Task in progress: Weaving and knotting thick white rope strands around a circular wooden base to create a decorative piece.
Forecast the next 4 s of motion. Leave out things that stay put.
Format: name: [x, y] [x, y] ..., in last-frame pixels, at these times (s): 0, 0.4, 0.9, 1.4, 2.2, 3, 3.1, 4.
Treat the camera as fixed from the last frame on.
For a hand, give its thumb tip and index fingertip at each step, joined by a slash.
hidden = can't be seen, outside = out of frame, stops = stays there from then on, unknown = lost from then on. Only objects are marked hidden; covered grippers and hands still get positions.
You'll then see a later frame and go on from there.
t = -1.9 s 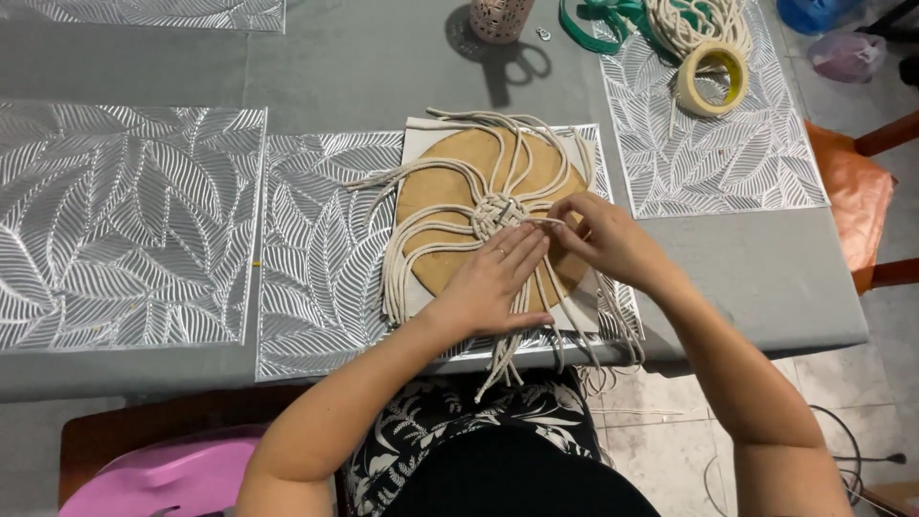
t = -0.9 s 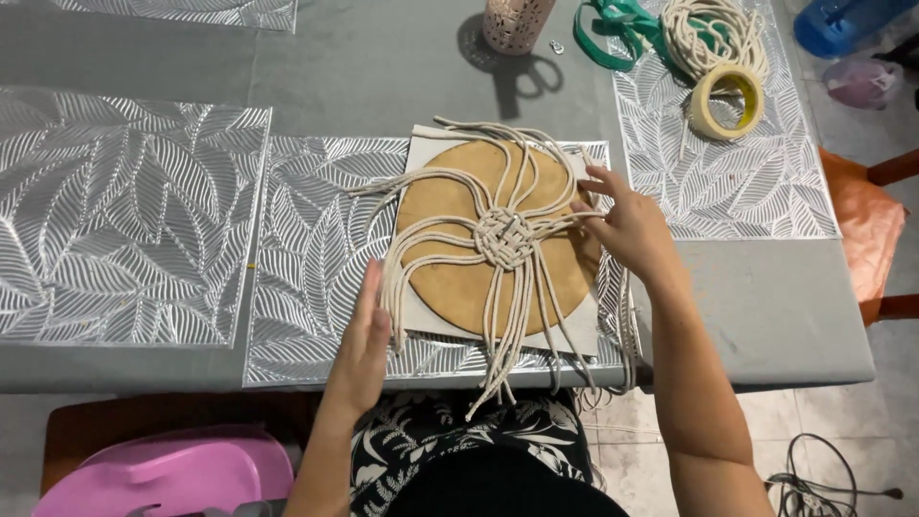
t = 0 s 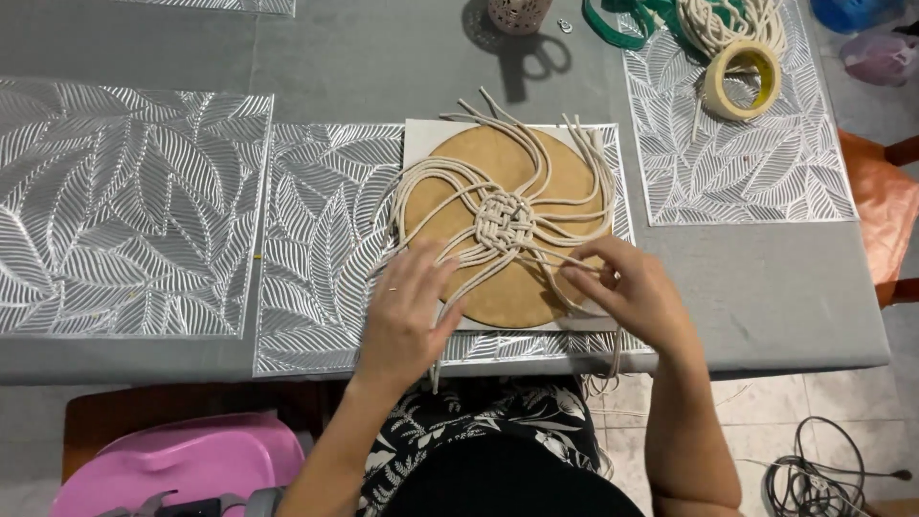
left hand: [471, 300]/[462, 259] [503, 279]/[503, 268] [504, 296]/[511, 275] [543, 249]/[540, 255] [583, 317]/[580, 312] [555, 280]/[565, 268] [550, 282]/[566, 269] [538, 341]/[546, 256]
right hand: [565, 277]/[568, 257] [551, 244]/[545, 245] [550, 252]/[546, 255] [564, 270]/[571, 265] [575, 274]/[570, 262] [557, 241]/[560, 232] [552, 224]/[555, 214] [574, 255]/[581, 255]

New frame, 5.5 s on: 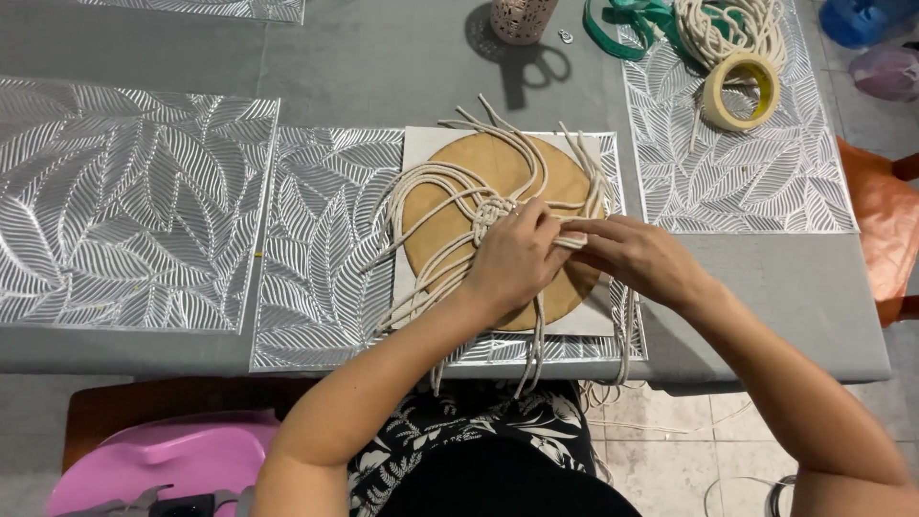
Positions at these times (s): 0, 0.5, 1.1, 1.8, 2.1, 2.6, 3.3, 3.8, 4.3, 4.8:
left hand: [578, 245]/[550, 240] [619, 338]/[593, 325] [560, 353]/[578, 270] [555, 362]/[574, 270] [553, 338]/[564, 250] [551, 344]/[560, 256] [393, 307]/[385, 266] [375, 305]/[354, 256] [451, 290]/[445, 258] [506, 271]/[506, 255]
right hand: [578, 254]/[577, 248] [573, 235]/[570, 232] [560, 238]/[560, 217] [523, 197]/[522, 189] [527, 191]/[534, 208] [627, 174]/[607, 160] [566, 171]/[545, 138] [579, 224]/[588, 203] [585, 295]/[585, 284] [593, 280]/[587, 270]

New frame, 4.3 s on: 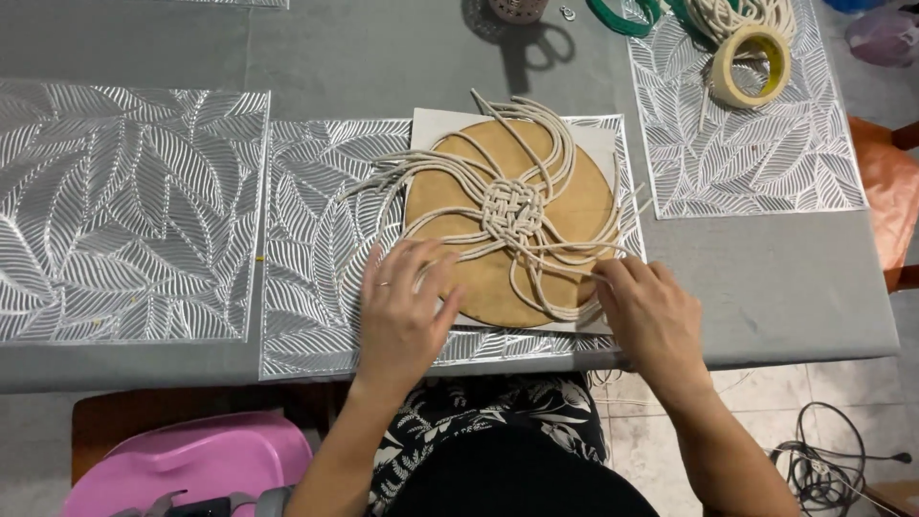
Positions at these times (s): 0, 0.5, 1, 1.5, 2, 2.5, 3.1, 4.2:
left hand: [463, 287]/[457, 254] [520, 265]/[519, 248] [521, 254]/[524, 244] [534, 252]/[533, 254] [554, 246]/[537, 242] [517, 328]/[526, 309] [500, 293]/[509, 291] [498, 286]/[518, 272]
right hand: [600, 286]/[599, 275] [608, 271]/[602, 260] [611, 303]/[598, 298] [595, 319]/[583, 294] [600, 316]/[585, 294] [593, 304]/[589, 238] [551, 279]/[549, 251] [541, 236]/[543, 224]

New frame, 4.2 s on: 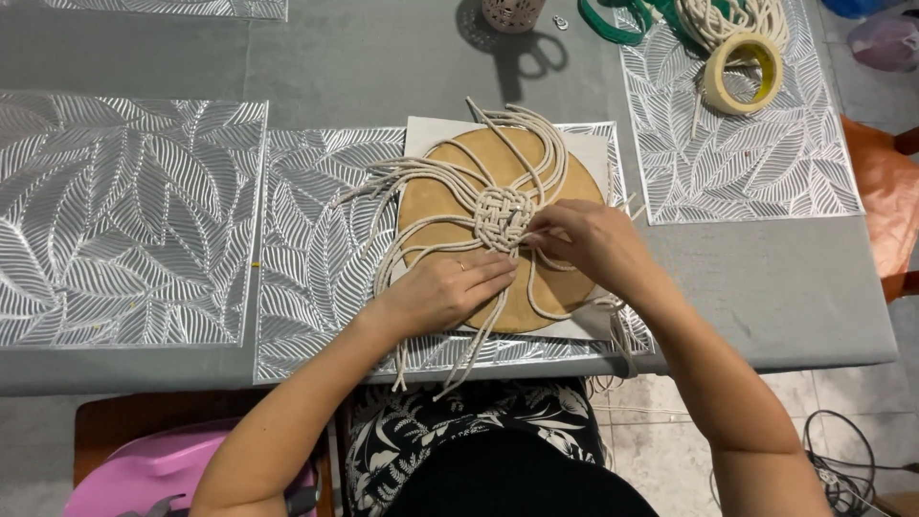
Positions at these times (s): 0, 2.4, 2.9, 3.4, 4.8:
left hand: [490, 292]/[510, 278] [523, 258]/[524, 253] [524, 260]/[529, 246] [521, 259]/[523, 252] [480, 296]/[482, 254]
right hand: [533, 243]/[535, 231] [868, 486]/[871, 480] [534, 272]/[556, 259] [557, 266]/[573, 250] [675, 266]/[675, 240]

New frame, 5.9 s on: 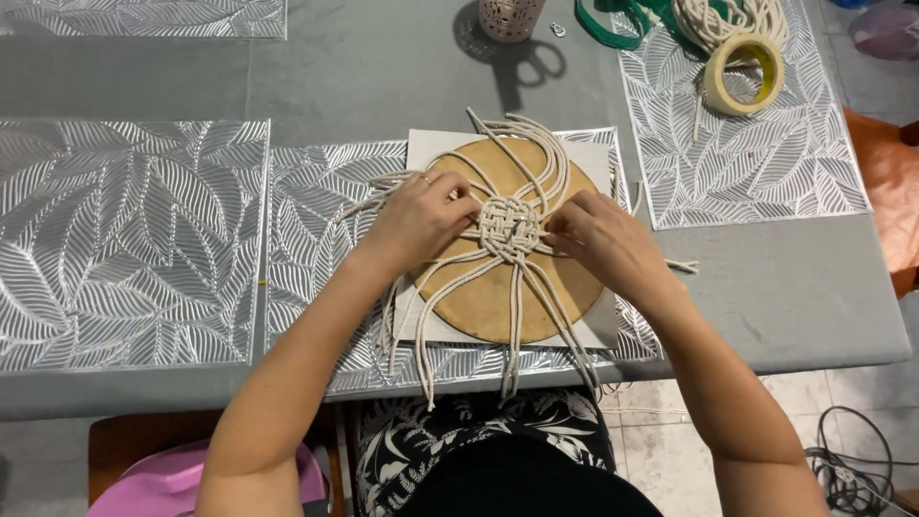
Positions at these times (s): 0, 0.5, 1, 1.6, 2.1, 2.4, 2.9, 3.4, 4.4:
left hand: [469, 214]/[467, 208] [435, 228]/[433, 210] [351, 233]/[355, 206] [457, 210]/[456, 190] [418, 208]/[397, 210] [358, 210]/[337, 211] [473, 176]/[471, 162] [472, 136]/[467, 127] [486, 295]/[467, 277]
right hand: [550, 241]/[556, 231] [571, 231]/[574, 219] [647, 207]/[634, 201] [552, 222]/[554, 203] [617, 205]/[621, 206] [680, 203]/[654, 181] [546, 174]/[540, 171] [519, 144]/[514, 145] [531, 143]/[541, 136]

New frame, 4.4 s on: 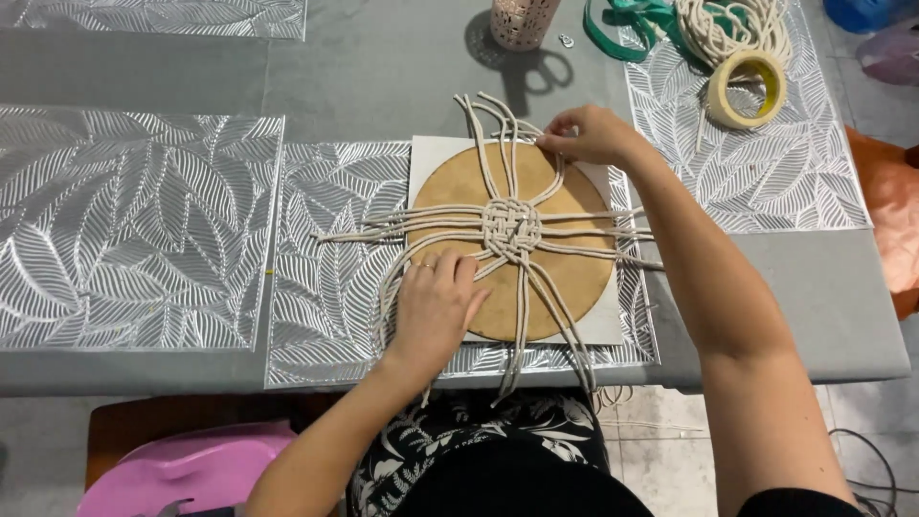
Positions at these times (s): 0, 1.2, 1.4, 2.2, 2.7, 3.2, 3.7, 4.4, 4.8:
left hand: [486, 292]/[468, 272] [499, 418]/[481, 397] [535, 377]/[511, 366] [523, 313]/[515, 312] [474, 292]/[450, 270] [497, 326]/[491, 312] [459, 314]/[453, 289] [461, 226]/[458, 222] [458, 222]/[456, 217]
right hand: [535, 147]/[545, 142] [509, 153]/[512, 134] [546, 234]/[559, 225] [540, 257]/[544, 249] [537, 257]/[536, 247] [535, 257]/[535, 246] [534, 246]/[533, 241] [490, 259]/[480, 235] [502, 226]/[490, 196]

